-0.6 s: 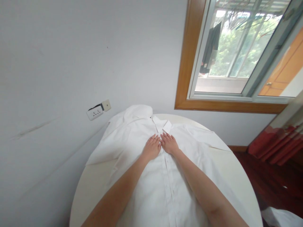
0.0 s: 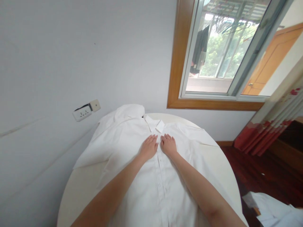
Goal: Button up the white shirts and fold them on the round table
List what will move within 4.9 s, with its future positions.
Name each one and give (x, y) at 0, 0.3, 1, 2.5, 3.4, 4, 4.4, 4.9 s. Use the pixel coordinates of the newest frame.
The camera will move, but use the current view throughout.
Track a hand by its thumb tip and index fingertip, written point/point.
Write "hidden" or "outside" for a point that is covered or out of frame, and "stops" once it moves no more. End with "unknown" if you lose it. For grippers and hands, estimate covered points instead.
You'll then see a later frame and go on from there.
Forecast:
white short-sleeved button-up shirt: (160, 177) (160, 177) (160, 177) (158, 186) (163, 217) (162, 212) (159, 191) (160, 187)
left hand: (157, 143)/(157, 137) (158, 145)/(158, 139) (158, 146)/(157, 139) (106, 141)/(103, 143) outside outside (155, 145)/(159, 141) (156, 145)/(160, 140)
right hand: (163, 140)/(162, 137) (170, 137)/(170, 132) (168, 134)/(170, 129) (174, 147)/(174, 140) (173, 171)/(173, 158) (171, 177)/(169, 172) (162, 147)/(159, 144) (163, 144)/(162, 142)

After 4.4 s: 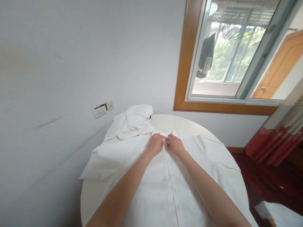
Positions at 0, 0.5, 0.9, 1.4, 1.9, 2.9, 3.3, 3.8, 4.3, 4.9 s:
right hand: (169, 144)/(166, 141) (170, 141)/(169, 139) (170, 138)/(169, 139) (167, 140)/(166, 140) (168, 140)/(166, 140) (169, 138)/(168, 139) (170, 138)/(169, 137) (165, 143)/(167, 145) (170, 138)/(169, 140) (168, 138)/(167, 141)

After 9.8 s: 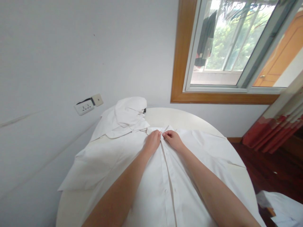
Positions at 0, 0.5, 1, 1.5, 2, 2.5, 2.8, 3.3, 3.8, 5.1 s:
white short-sleeved button-up shirt: (163, 182) (164, 181) (164, 181) (163, 182) (164, 182) (164, 182) (164, 182) (164, 182) (166, 190) (165, 191)
left hand: (160, 133)/(160, 136) (160, 134)/(161, 137) (162, 134)/(161, 139) (162, 133)/(160, 140) (160, 134)/(160, 138) (161, 135)/(162, 138) (162, 137)/(162, 137) (161, 138)/(160, 137) (159, 151)/(160, 152) (164, 152)/(163, 154)
right hand: (164, 134)/(164, 138) (162, 136)/(162, 139) (163, 137)/(162, 138) (162, 137)/(162, 138) (161, 134)/(162, 138) (163, 133)/(163, 138) (163, 133)/(164, 138) (164, 134)/(164, 139) (170, 149)/(167, 151) (169, 159)/(168, 156)

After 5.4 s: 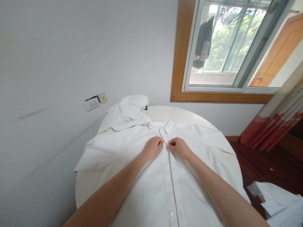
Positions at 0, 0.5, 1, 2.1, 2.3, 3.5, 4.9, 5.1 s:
right hand: (170, 146)/(170, 149) (167, 143)/(168, 145) (166, 142)/(167, 146) (165, 142)/(165, 144) (165, 142)/(165, 144) (164, 146)/(164, 145) stops

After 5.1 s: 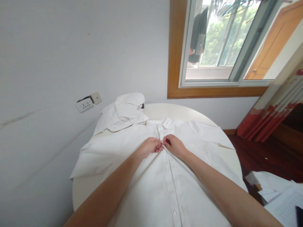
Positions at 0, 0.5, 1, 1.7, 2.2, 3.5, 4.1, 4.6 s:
white short-sleeved button-up shirt: (166, 173) (165, 173) (166, 174) (166, 174) (166, 174) (166, 174) (166, 173) (164, 167)
left hand: (164, 141)/(163, 145) (162, 142)/(162, 145) (162, 142)/(162, 145) (163, 143)/(162, 147) (160, 143)/(160, 147) (162, 142)/(163, 145) (162, 143)/(162, 145) (160, 137)/(160, 139)
right hand: (165, 143)/(164, 143) (165, 142)/(164, 145) (165, 143)/(164, 145) (165, 145)/(165, 147) (165, 146)/(165, 147) (163, 140)/(166, 144) (163, 139)/(166, 144) (161, 134)/(163, 138)

